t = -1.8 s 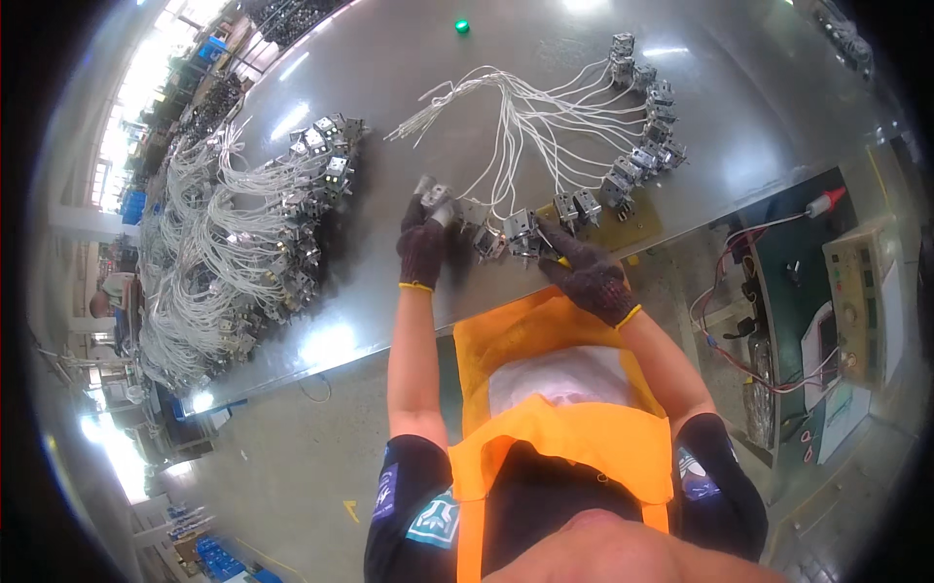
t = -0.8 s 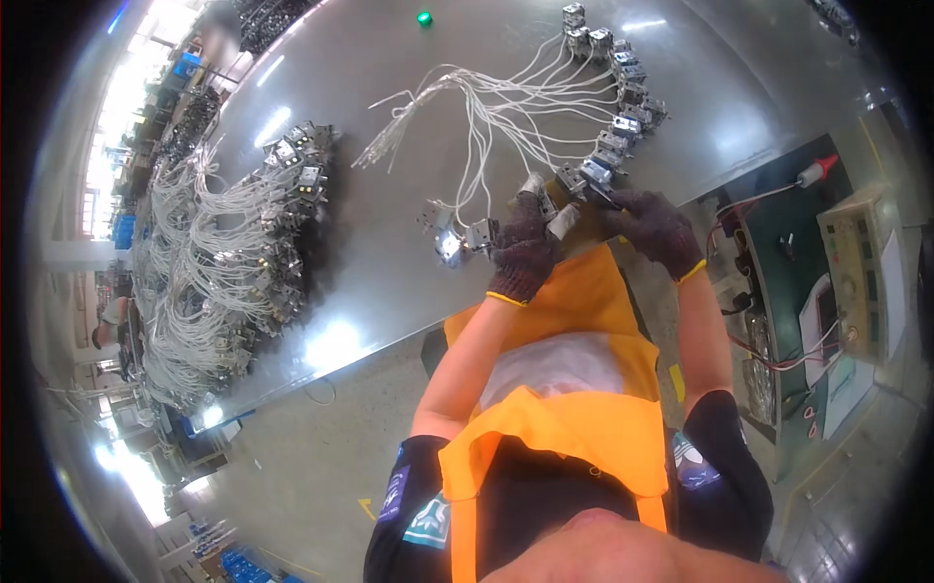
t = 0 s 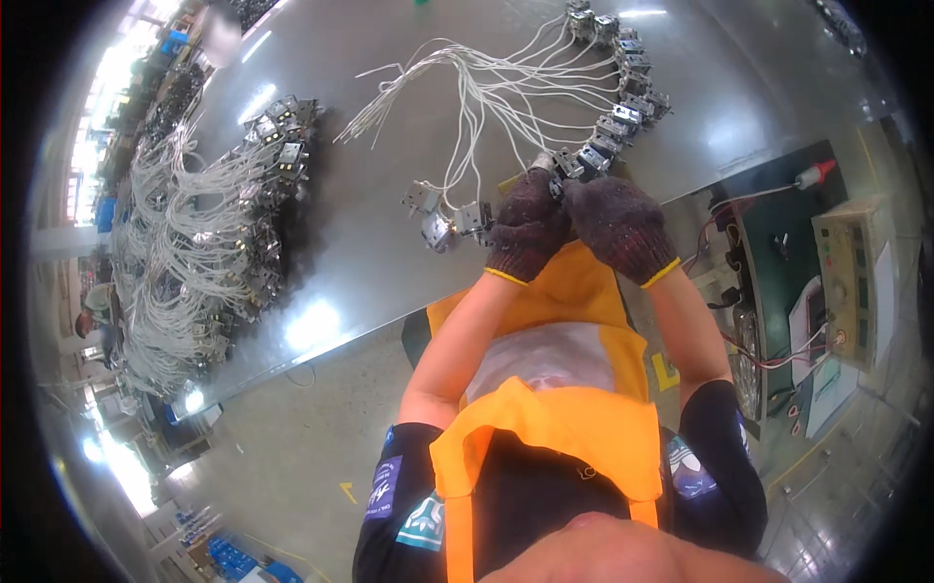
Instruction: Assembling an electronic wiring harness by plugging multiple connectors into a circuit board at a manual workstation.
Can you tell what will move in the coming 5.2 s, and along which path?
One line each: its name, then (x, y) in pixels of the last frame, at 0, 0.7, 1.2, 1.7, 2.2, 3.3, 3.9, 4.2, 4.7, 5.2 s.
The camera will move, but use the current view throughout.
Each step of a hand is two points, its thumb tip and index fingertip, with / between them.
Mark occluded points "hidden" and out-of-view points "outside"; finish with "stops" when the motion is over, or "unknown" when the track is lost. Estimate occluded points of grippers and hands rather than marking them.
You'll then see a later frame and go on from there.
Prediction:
small black and yellow screwdriver: (569, 209) (533, 230) (547, 193) (547, 194) (527, 208) hidden hidden hidden (567, 232) (562, 251)
left hand: (579, 196)/(561, 173) (418, 193)/(380, 160) (421, 175)/(400, 152) (425, 183)/(402, 145) (460, 168)/(447, 132) (542, 204)/(518, 166) (570, 202)/(554, 165) (579, 198)/(569, 182) (531, 180)/(500, 157) (517, 234)/(516, 188)
right hand: (577, 210)/(576, 202) (538, 243)/(525, 226) (534, 210)/(525, 192) (536, 211)/(532, 182) (517, 215)/(523, 170) (580, 185)/(564, 173) (575, 211)/(571, 194) (582, 208)/(582, 203) (557, 244)/(546, 225) (556, 267)/(540, 240)

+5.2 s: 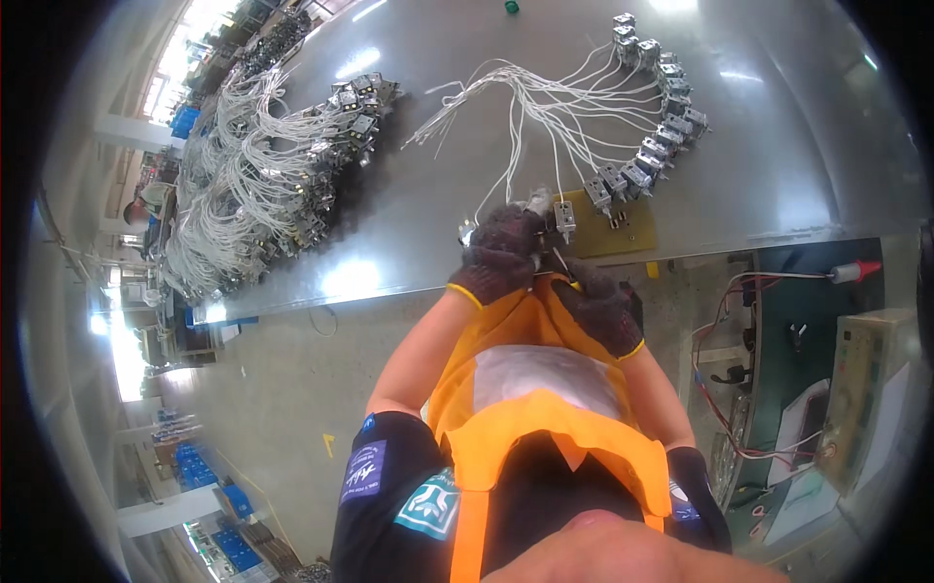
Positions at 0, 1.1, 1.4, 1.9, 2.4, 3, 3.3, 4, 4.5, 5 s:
bundle of white wires with metal switches: (572, 125) (557, 125) (564, 116) (564, 109) (564, 112) (563, 105) (568, 109) (552, 110) (555, 109) (561, 103)
small black and yellow screwdriver: (568, 273) (581, 248) (617, 216) (600, 221) (598, 235) hidden hidden (547, 251) (552, 241) (613, 212)
left hand: (535, 247)/(543, 205) (545, 254)/(548, 224) (546, 232)/(537, 200) (586, 229)/(566, 191) (596, 233)/(586, 209) (592, 234)/(585, 215) (591, 230)/(586, 212) (538, 262)/(536, 224) (528, 263)/(526, 226) (502, 259)/(520, 236)
right hand: (558, 286)/(551, 257) (570, 259)/(563, 227) (595, 218)/(602, 188) (600, 240)/(601, 215) (598, 248)/(599, 228) (594, 247)/(598, 236) (597, 245)/(601, 236) (538, 264)/(534, 228) (525, 248)/(526, 237) (588, 219)/(590, 198)

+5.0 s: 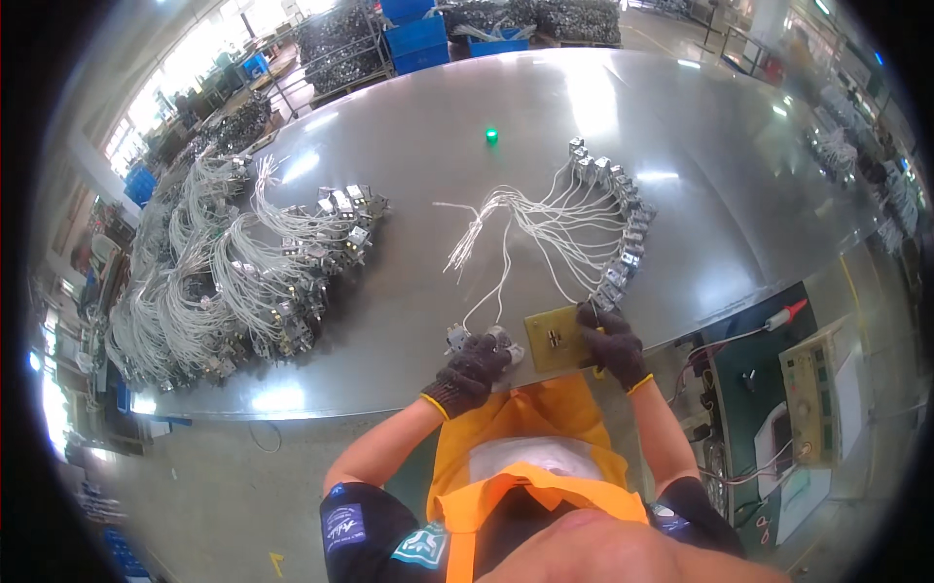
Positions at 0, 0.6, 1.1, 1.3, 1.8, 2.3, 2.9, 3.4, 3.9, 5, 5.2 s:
bundle of white wires with metal switches: (555, 233) (557, 238) (559, 232) (560, 237) (562, 233) (550, 242) (562, 231) (565, 240) (563, 234) (551, 227) (529, 225)
small black and yellow screwdriver: (598, 322) (594, 331) (590, 332) (589, 333) (585, 340) (582, 346) (590, 329) (586, 334) hidden (764, 349) (746, 339)
left hand: (501, 371)/(517, 350) (555, 347)/(543, 326) (572, 338)/(555, 308) (581, 343)/(572, 310) (579, 339)/(575, 321) (504, 362)/(527, 341) (549, 344)/(540, 312) (572, 340)/(562, 310) (577, 339)/(575, 319) (498, 171)/(494, 187) (486, 183)/(506, 188)
right hand: (579, 330)/(577, 312) (583, 348)/(579, 323) (591, 354)/(588, 331) (586, 352)/(586, 333) (589, 350)/(590, 347) (552, 356)/(550, 335) (565, 344)/(559, 327) (583, 353)/(583, 337) (584, 355)/(584, 348) (741, 356)/(750, 348) (748, 381)/(757, 364)

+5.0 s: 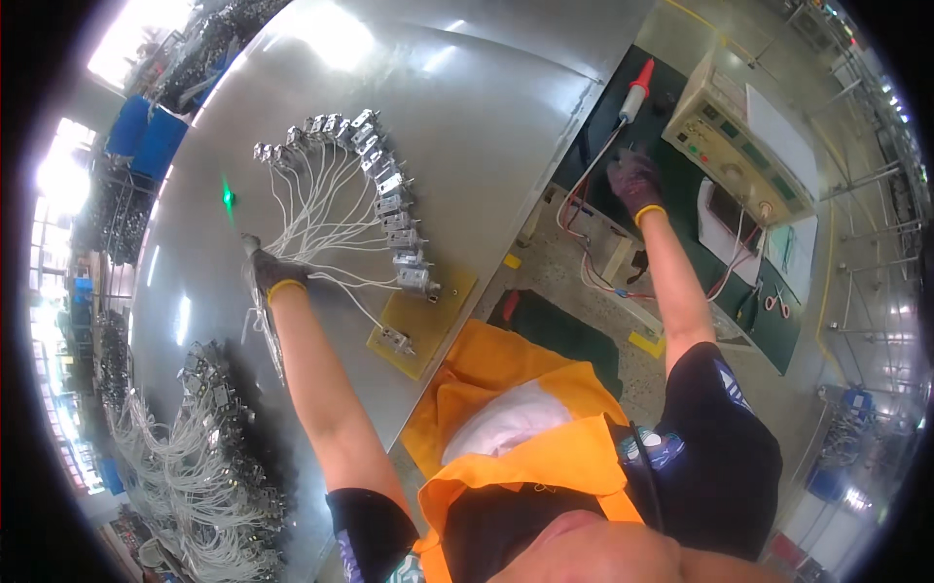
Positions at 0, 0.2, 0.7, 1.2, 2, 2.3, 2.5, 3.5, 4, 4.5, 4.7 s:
bundle of white wires with metal switches: (333, 222) (321, 233) (322, 257) (303, 250) (271, 338) (278, 341) (276, 349) (280, 352) (282, 352) (281, 348) (275, 347)
small black and yellow screwdriver: (632, 152) (603, 157) stops
black knob with metal shaft: hidden hidden hidden hidden hidden hidden hidden (468, 328) (459, 352) (447, 353) (437, 353)
left hand: (244, 239)/(262, 245) (256, 244)/(276, 227) (256, 223)/(274, 222) (359, 174)/(321, 172) (358, 328)/(350, 309) (383, 336)/(356, 314) (405, 350)/(353, 322) (405, 372)/(368, 342) (415, 350)/(375, 325) (406, 348)/(377, 322) (401, 346)/(374, 322)
right hand: (615, 165)/(620, 148) (643, 182)/(640, 158) (693, 176)/(687, 174) (452, 152)/(439, 141) (388, 308)/(381, 296) (390, 318)/(377, 301) (415, 345)/(380, 315) (482, 311)/(465, 289) (478, 337)/(459, 325) (448, 359)/(435, 332) (432, 357)/(418, 335)

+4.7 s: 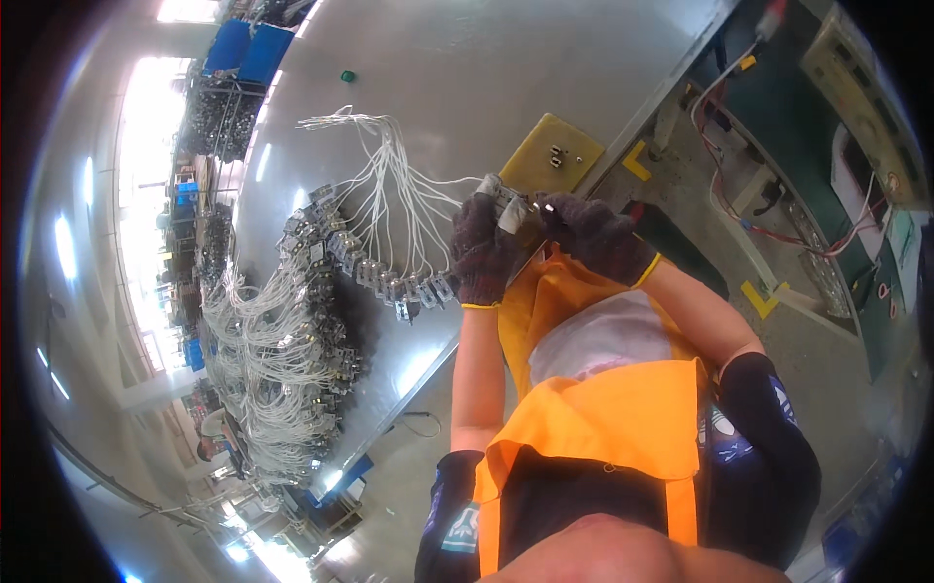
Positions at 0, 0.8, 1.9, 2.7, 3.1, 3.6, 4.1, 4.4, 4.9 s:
bundle of white wires with metal switches: (382, 198) (389, 200) (383, 203) (393, 198) (395, 199) (402, 199) (393, 201) (401, 195) (398, 194)
black knob with metal shaft: (550, 210) hidden (555, 126) (566, 209) (548, 219) (547, 190) (545, 160) (539, 208) (553, 228)
left hand: (515, 209)/(491, 182) (530, 200)/(499, 182) (502, 227)/(470, 194) (523, 216)/(486, 185) (524, 216)/(499, 185) (532, 208)/(496, 182) (514, 220)/(479, 189) (506, 217)/(475, 192) (526, 206)/(493, 178)
right hand: (546, 225)/(534, 199) (544, 233)/(530, 226) (572, 142)/(555, 143) (573, 211)/(561, 204) (543, 237)/(531, 223) (552, 226)/(540, 234) (563, 167)/(547, 169) (554, 198)/(544, 191) (562, 230)/(551, 221)

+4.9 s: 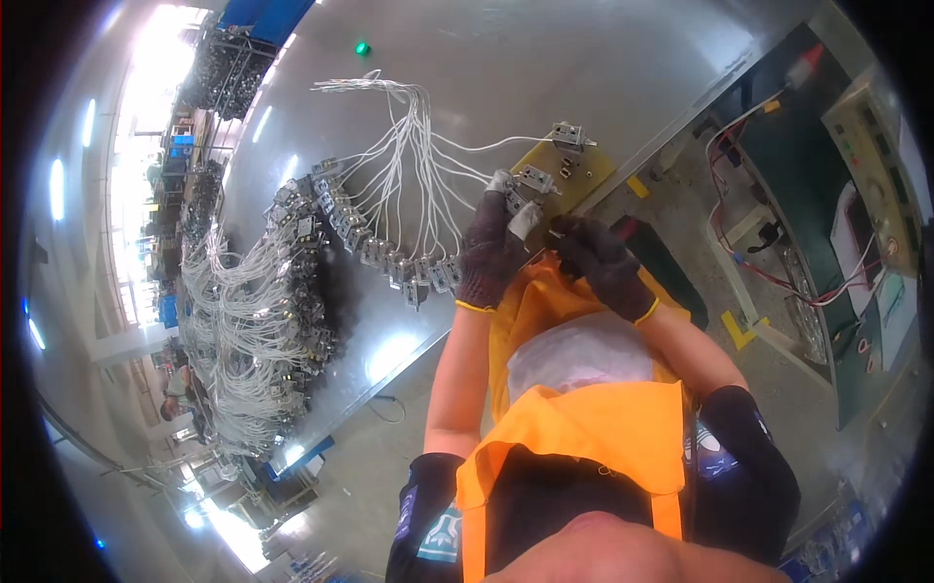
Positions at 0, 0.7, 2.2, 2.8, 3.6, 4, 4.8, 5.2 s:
bundle of white wires with metal switches: (406, 175) (413, 171) (406, 169) (422, 163) (418, 160) (403, 164) (408, 163) (410, 168)
black knob with metal shaft: (559, 236) hidden hidden (585, 215) (544, 229) (554, 231) (560, 234) (559, 222)
left hand: (536, 210)/(507, 174) (544, 194)/(514, 171) (562, 183)/(528, 163) (526, 227)/(505, 194) (528, 226)/(510, 186) (520, 224)/(502, 187) (543, 216)/(515, 185) (549, 203)/(515, 184)
right hand: (568, 239)/(558, 229) (550, 239)/(541, 225) (567, 143)/(553, 143) (603, 209)/(584, 205) (539, 244)/(530, 228) (550, 245)/(542, 225) (558, 243)/(549, 225) (562, 236)/(548, 227)

